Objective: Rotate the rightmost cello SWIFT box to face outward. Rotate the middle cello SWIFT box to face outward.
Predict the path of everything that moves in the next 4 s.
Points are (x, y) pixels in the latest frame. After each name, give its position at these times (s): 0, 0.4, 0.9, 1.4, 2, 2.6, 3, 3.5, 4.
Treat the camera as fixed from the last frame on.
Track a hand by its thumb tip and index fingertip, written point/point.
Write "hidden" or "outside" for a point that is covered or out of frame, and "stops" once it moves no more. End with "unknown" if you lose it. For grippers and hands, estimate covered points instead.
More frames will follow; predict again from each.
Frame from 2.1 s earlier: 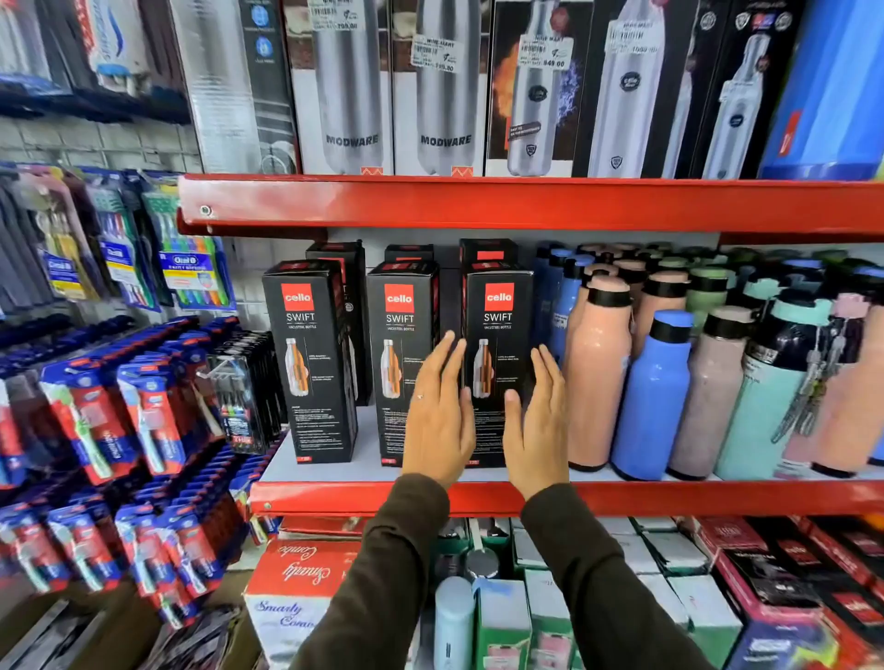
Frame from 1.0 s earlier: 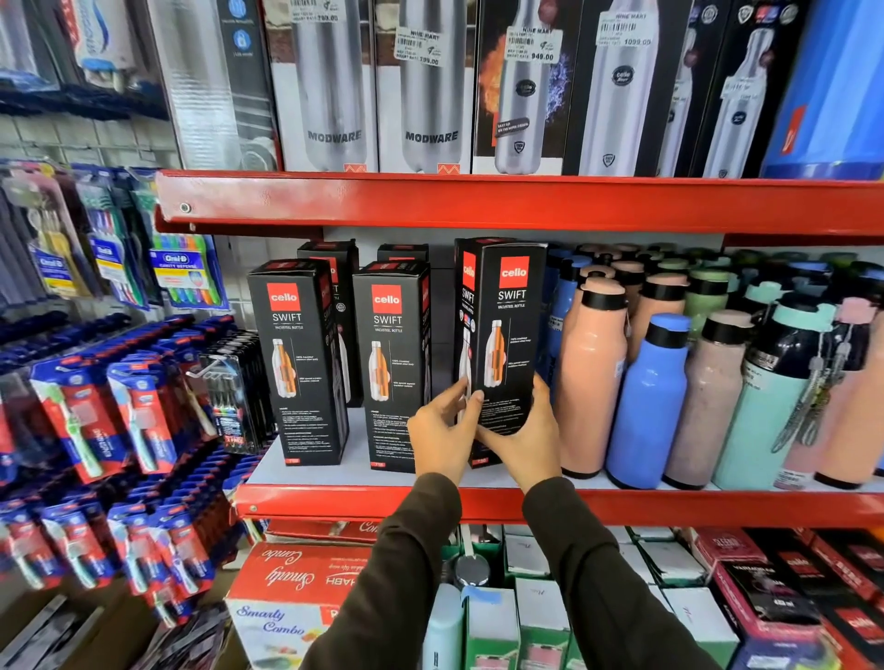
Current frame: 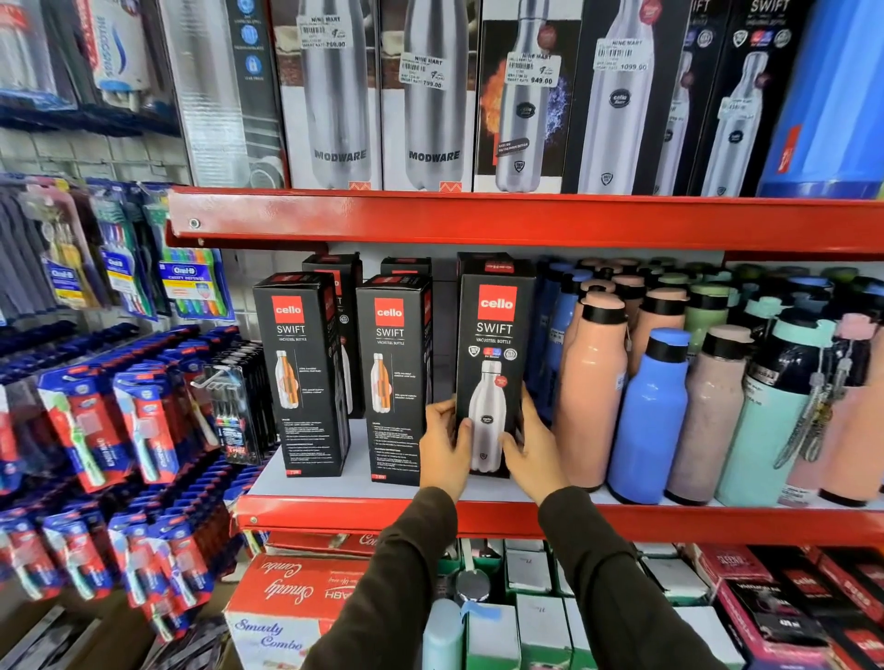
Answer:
black cello SWIFT bottle box: (395, 377) (395, 377) (395, 377) (395, 377) (397, 376) (398, 357) (391, 370) (390, 364) (394, 374)
left hand: (466, 423)/(459, 409) (468, 429)/(456, 415) (467, 430)/(456, 412) (422, 430)/(422, 408) (373, 429)/(366, 410) (383, 416)/(371, 400) (358, 414)/(357, 389) (367, 417)/(361, 395) (367, 426)/(363, 404)
right hand: (508, 440)/(516, 382) (507, 443)/(513, 388) (505, 442)/(514, 409) (469, 437)/(470, 427) (421, 437)/(428, 408) (365, 437)/(415, 390) (375, 450)/(424, 388) (404, 437)/(426, 388) (414, 441)/(427, 403)

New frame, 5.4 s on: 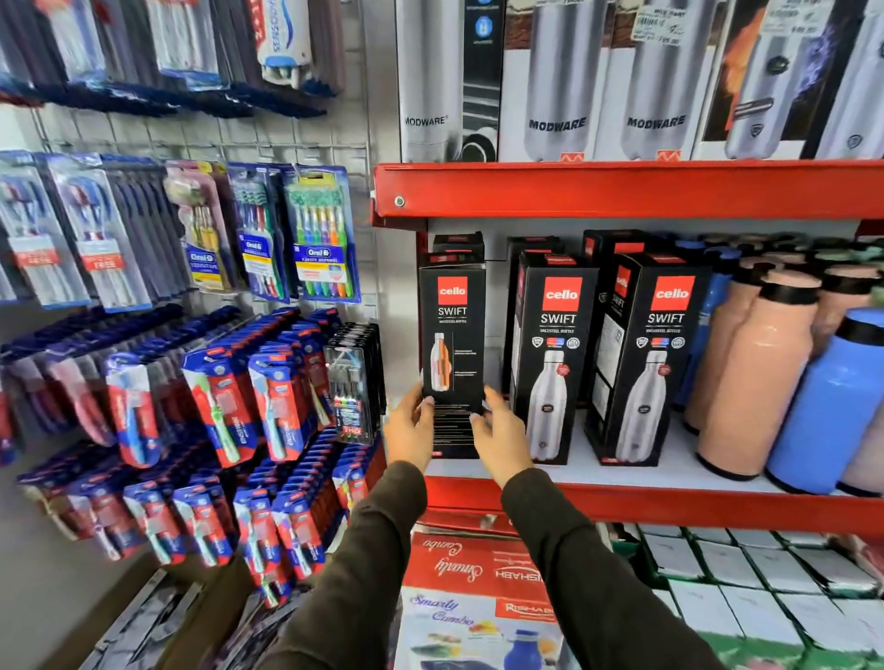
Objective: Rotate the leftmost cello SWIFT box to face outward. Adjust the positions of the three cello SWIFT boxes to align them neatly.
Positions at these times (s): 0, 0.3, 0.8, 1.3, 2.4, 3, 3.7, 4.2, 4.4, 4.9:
black cello SWIFT bottle box: (452, 354) (452, 347) (457, 348) (448, 355) (456, 358) (454, 372) stops
left hand: (430, 400)/(424, 385) (431, 396)/(424, 382) (433, 386)/(431, 379) (419, 393)/(420, 378) (427, 400)/(428, 380) (421, 424)/(416, 401) (460, 416)/(450, 391) (532, 396)/(512, 370) (524, 395)/(516, 374) (524, 406)/(518, 388)
right hand: (475, 419)/(483, 387) (446, 434)/(477, 378) (433, 424)/(482, 369) (448, 430)/(491, 370) (479, 408)/(484, 382) (481, 429)/(484, 402) (554, 413)/(558, 387) (580, 399)/(586, 377) (576, 402)/(578, 382) (585, 418)/(585, 397)

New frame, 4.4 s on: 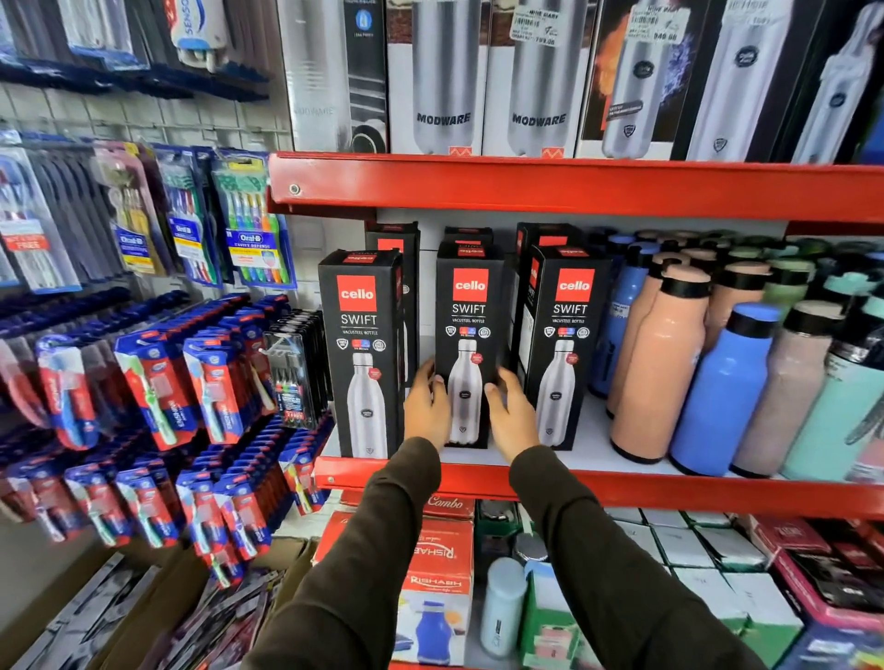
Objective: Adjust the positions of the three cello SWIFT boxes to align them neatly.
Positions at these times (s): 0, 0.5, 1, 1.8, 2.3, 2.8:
left hand: (437, 380)/(435, 360) (433, 391)/(432, 374) (431, 398)/(427, 378) (550, 381)/(529, 344) (536, 378)/(528, 364) (540, 392)/(531, 378)
right hand: (488, 388)/(496, 369) (491, 403)/(496, 383) (495, 408)/(497, 387) (591, 378)/(600, 358) (589, 385)/(588, 367) (596, 398)/(594, 383)

